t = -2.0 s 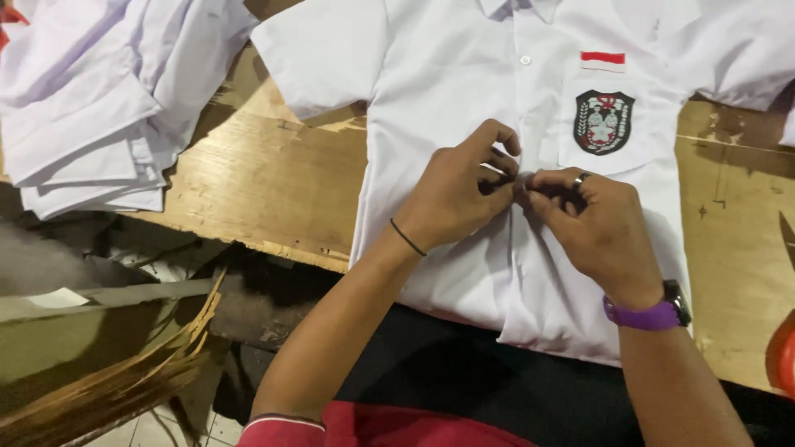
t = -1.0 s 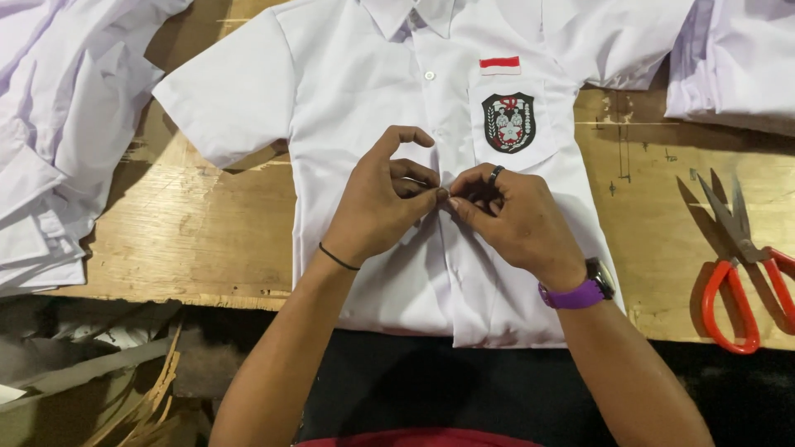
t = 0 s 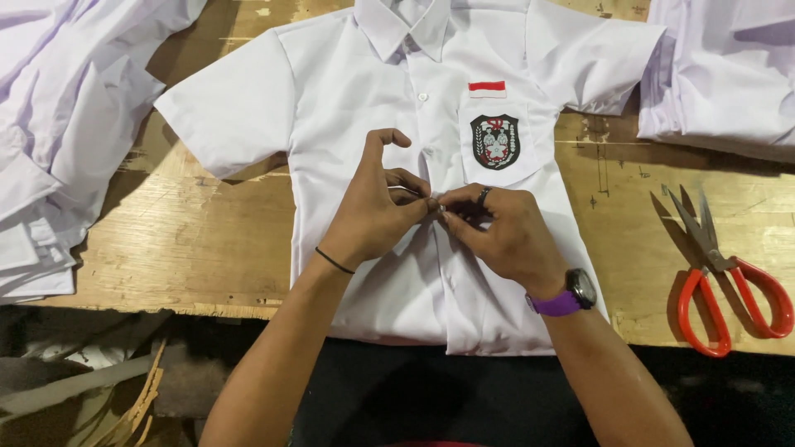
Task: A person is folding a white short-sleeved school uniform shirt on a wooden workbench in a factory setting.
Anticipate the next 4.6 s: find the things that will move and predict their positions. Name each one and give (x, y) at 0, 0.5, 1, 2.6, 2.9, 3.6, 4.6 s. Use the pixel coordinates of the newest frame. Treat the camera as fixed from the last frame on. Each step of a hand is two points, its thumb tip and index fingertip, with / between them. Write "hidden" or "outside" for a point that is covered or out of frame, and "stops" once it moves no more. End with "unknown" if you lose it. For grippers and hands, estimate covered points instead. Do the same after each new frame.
white short-sleeved uniform shirt: (432, 174) (429, 176) (429, 178) (423, 180) (433, 181) (419, 186) (418, 183)
left hand: (432, 205)/(410, 149) (419, 210)/(420, 170) (462, 394)/(451, 371) unknown
right hand: (445, 215)/(438, 202) (454, 213)/(441, 200) (458, 176)/(451, 164) (416, 31)/(416, 23) (451, 84)/(448, 65) (464, 295)/(468, 278) (457, 290)/(460, 281)

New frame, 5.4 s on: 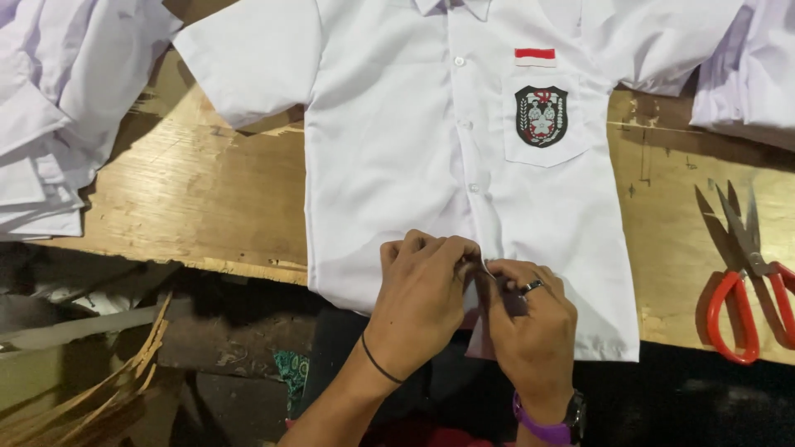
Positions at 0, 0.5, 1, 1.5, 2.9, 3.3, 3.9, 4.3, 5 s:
white short-sleeved uniform shirt: (465, 159) (472, 152) (471, 156) (470, 154) (464, 163) (458, 159) (453, 175) (456, 150) (456, 154)
left hand: (462, 265)/(473, 262) (483, 265)/(483, 262) (474, 267)/(480, 263) (475, 264)/(478, 262) (450, 316)/(458, 300) (481, 375)/(453, 319) (214, 213)/(196, 213) (216, 210)/(196, 207) (222, 192)/(209, 194)
right hand: (489, 280)/(488, 269) (485, 287)/(491, 265) (490, 280)/(491, 264) (484, 278)/(492, 267) (495, 295)/(499, 264) (546, 82)/(535, 64) unknown

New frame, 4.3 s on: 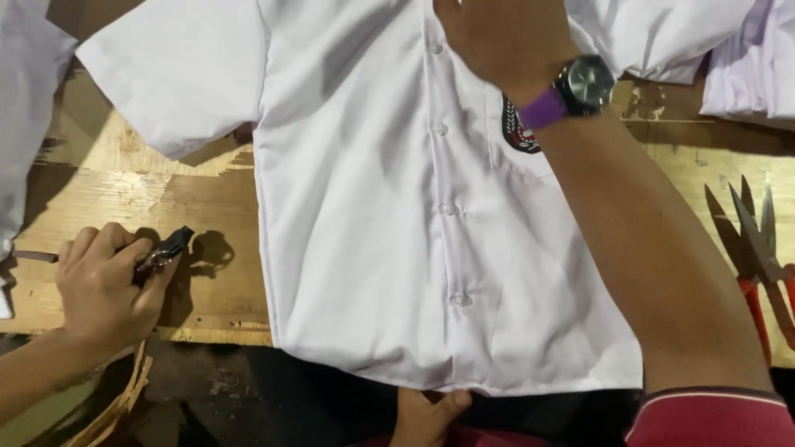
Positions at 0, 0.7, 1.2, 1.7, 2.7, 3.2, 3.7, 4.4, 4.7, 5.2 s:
white short-sleeved uniform shirt: (435, 168) (436, 158) (447, 175) (438, 171) (461, 108) outside (432, 177) (443, 190) (444, 204) (458, 208)
left hand: (173, 257)/(150, 255) (174, 240)/(161, 241) (353, 170)/(346, 91) outside unknown
right hand: (421, 31)/(428, 12) (449, 232)/(447, 203) outside outside unknown

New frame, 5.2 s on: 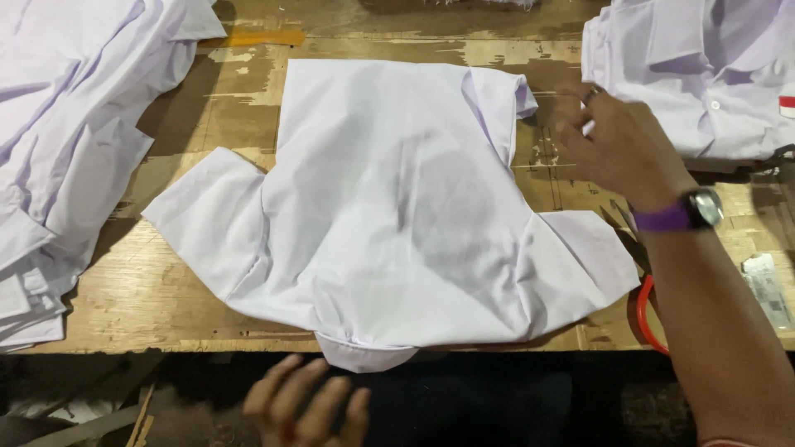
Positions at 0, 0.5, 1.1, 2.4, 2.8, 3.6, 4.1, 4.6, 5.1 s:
white short-sleeved uniform shirt: (400, 209) (389, 208) (348, 241) (371, 254) (387, 111) (363, 141) (358, 196) (382, 193) (379, 191)
left hand: (352, 383)/(336, 377) (231, 348)/(282, 319) (158, 320)/(136, 263) (91, 379)/(71, 347) unknown
right hand: (561, 128)/(565, 119) (570, 79)/(550, 73) (564, 230)/(551, 208) unknown

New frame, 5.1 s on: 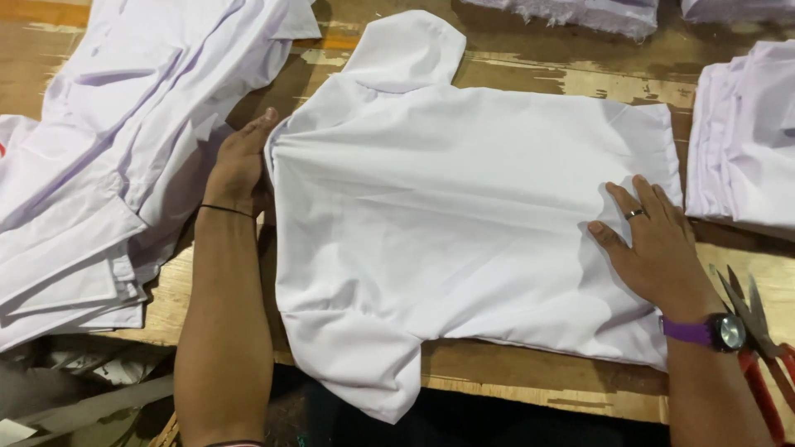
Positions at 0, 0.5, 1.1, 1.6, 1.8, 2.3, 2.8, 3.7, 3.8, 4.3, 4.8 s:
white short-sleeved uniform shirt: (466, 217) (452, 206) (458, 208) (467, 214) (465, 219) (481, 218) (489, 216) (494, 222) (493, 228) (479, 233) (481, 239)
left hand: (275, 113)/(282, 116) (269, 122)/(270, 124) (279, 130)/(285, 131) (266, 121)/(259, 129) (307, 68)/(282, 75) (354, 38)/(346, 47) (358, 24)/(351, 30) (350, 43)/(352, 54) (351, 48)/(351, 60) (340, 102)/(324, 104) (354, 108)/(346, 102)
right hand: (593, 224)/(610, 187) (592, 223)/(617, 180) (586, 231)/(622, 180) (595, 233)/(629, 182) (637, 167)/(642, 141) (643, 106)/(638, 113) (646, 112)/(648, 109) (674, 146)/(667, 143) (668, 152)/(663, 149) (669, 172)/(656, 171) (659, 184)/(647, 173)

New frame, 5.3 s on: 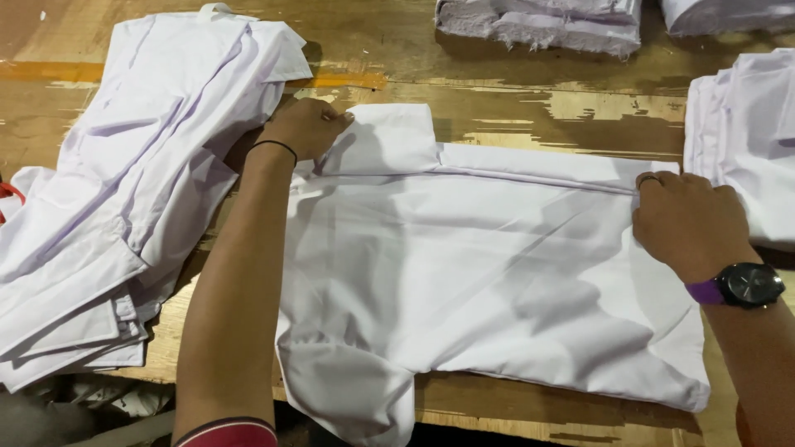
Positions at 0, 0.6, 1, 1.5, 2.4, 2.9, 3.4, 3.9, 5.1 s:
left hand: (348, 119)/(332, 136) (346, 155)/(388, 128) (306, 140)/(333, 128) (320, 141)/(305, 139) (324, 133)/(319, 132) (308, 156)/(311, 120) (309, 117)/(309, 109) (315, 124)/(306, 127) (281, 137)/(262, 157)
right hand: (658, 210)/(654, 204) (653, 215)/(647, 194) (569, 198)/(557, 161) (425, 266)/(407, 211) (624, 164)/(628, 167) (448, 233)/(423, 190) (402, 248)/(384, 216) (555, 168)/(562, 141) (571, 175)/(580, 142)

